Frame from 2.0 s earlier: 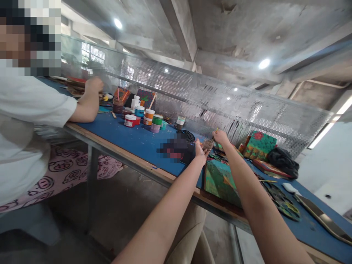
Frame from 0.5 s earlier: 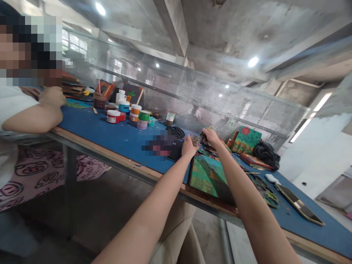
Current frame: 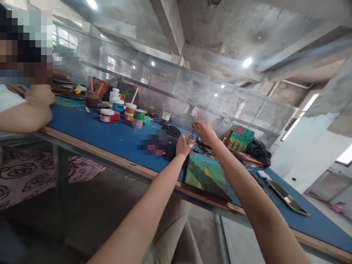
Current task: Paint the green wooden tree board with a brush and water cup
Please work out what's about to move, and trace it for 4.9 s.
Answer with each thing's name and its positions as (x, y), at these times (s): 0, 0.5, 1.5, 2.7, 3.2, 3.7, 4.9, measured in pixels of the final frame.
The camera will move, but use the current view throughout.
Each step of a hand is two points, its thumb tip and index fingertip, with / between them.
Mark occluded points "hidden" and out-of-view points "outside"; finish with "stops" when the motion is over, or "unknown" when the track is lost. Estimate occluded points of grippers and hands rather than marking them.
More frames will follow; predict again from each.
thin paintbrush: (194, 129) (196, 129) (201, 126) (198, 132) (197, 134) (196, 135) (192, 138)
right hand: (192, 124)/(192, 129) (195, 123)/(195, 128) (200, 122)/(200, 123) (197, 126)/(198, 133) (195, 129)/(196, 135) (192, 132)/(194, 136) (191, 140)/(189, 140)

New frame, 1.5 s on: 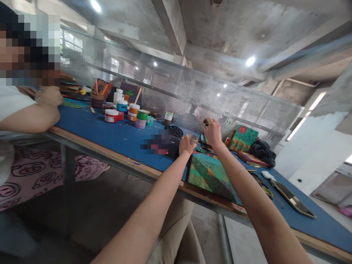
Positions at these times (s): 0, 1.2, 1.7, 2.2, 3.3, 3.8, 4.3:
thin paintbrush: (203, 126) (201, 132) (200, 134) (198, 134) (194, 138) (197, 136) (231, 139)
right hand: (203, 122)/(203, 123) (199, 125)/(201, 133) (197, 129)/(199, 134) (195, 132)/(197, 136) (193, 140)/(192, 140) (199, 137)/(198, 138) (228, 136)/(229, 140)

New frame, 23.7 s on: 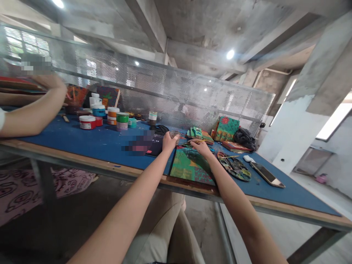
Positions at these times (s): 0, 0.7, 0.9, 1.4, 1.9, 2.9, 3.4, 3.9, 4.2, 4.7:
thin paintbrush: (190, 142) (192, 141) (193, 141) (196, 141) (198, 140) (208, 144) (207, 138) (199, 140) stops
right hand: (190, 142)/(187, 143) (192, 142)/(190, 143) (193, 141)/(190, 143) (194, 140)/(193, 144) (198, 139)/(195, 143) (204, 142)/(206, 141) (204, 137)/(203, 137) (196, 139)/(193, 142) (199, 138)/(196, 142) (199, 137)/(197, 142)

